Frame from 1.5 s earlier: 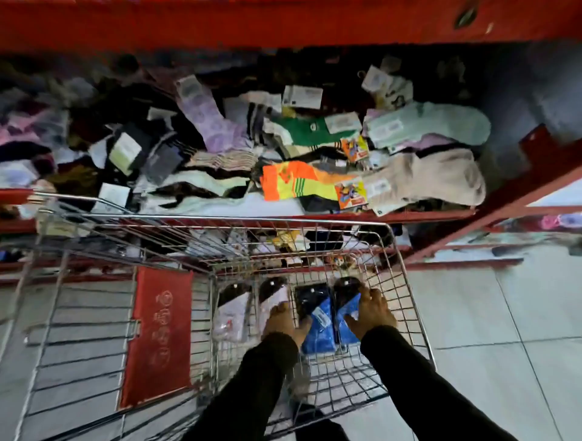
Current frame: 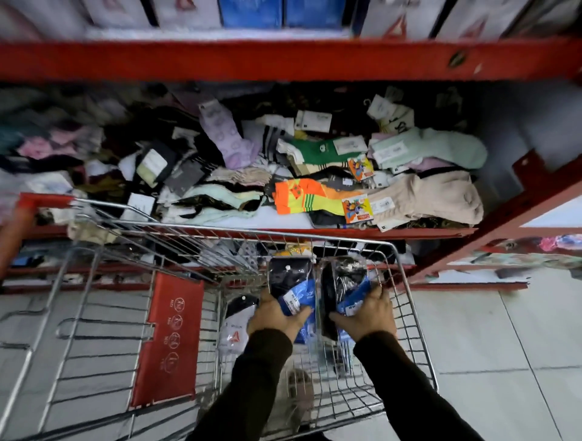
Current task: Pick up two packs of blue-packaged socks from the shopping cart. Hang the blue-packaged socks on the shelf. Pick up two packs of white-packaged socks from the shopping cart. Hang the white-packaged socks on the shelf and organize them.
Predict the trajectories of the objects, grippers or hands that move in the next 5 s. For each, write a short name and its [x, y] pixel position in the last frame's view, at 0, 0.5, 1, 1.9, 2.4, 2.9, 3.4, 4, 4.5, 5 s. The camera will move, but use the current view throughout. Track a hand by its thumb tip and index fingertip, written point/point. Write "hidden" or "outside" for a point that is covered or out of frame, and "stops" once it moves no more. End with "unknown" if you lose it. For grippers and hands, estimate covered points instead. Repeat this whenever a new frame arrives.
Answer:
blue-packaged sock pack with tilted label: [294, 293] [242, 180] outside outside outside stops
blue-packaged sock pack with level label: [348, 298] [347, 186] outside outside outside stops
white-packaged Reebok sock pack: [238, 323] [238, 323] [238, 323] [238, 323] [238, 323] [238, 323] [240, 316] [238, 311] [191, 262] [20, 71]
white-packaged Reebok sock pack: [279, 321] [279, 321] [279, 321] [279, 321] [279, 321] [279, 321] [279, 314] [294, 311] [273, 252] [191, 73]
left hand: [312, 303]/[275, 301] [269, 213]/[190, 175] outside outside [236, 81]/[208, 37] [237, 293]/[226, 272] [250, 322]/[224, 312] [253, 330]/[234, 326] [214, 289]/[166, 263] [79, 113]/outside
right hand: [327, 311]/[380, 284] [317, 231]/[381, 181] outside outside [302, 94]/[339, 58] [274, 291]/[307, 269] [258, 322]/[298, 297] [275, 326]/[313, 301] [247, 285]/[313, 238] [148, 127]/[237, 46]

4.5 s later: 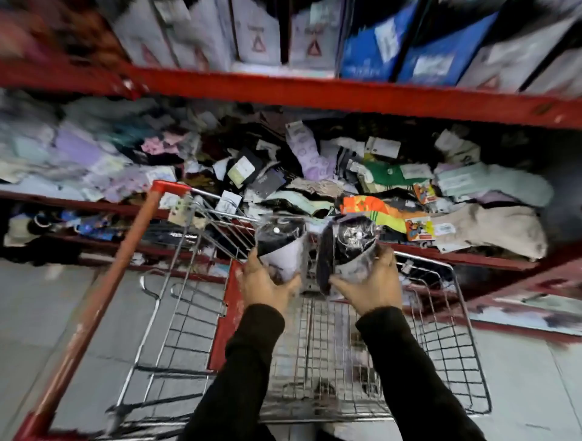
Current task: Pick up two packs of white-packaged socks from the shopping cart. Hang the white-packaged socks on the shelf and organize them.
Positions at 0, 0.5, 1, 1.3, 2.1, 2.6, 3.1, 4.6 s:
white-packaged Reebok sock pack: [282, 252] [235, 97] outside [240, 11] [249, 19] stops
white-packaged Reebok sock pack: [348, 255] [343, 105] outside [312, 10] [312, 21] stops
left hand: [299, 277]/[260, 250] [265, 128]/[195, 95] [266, 35]/[193, 4] [273, 50]/[203, 7] [250, 28]/outside [339, 24]/outside [403, 33]/outside [279, 3]/outside
right hand: [330, 277]/[388, 246] [313, 142]/[387, 93] [285, 46]/[357, 0] [291, 51]/[343, 13] [313, 32]/outside [382, 56]/outside [434, 56]/outside [418, 36]/outside

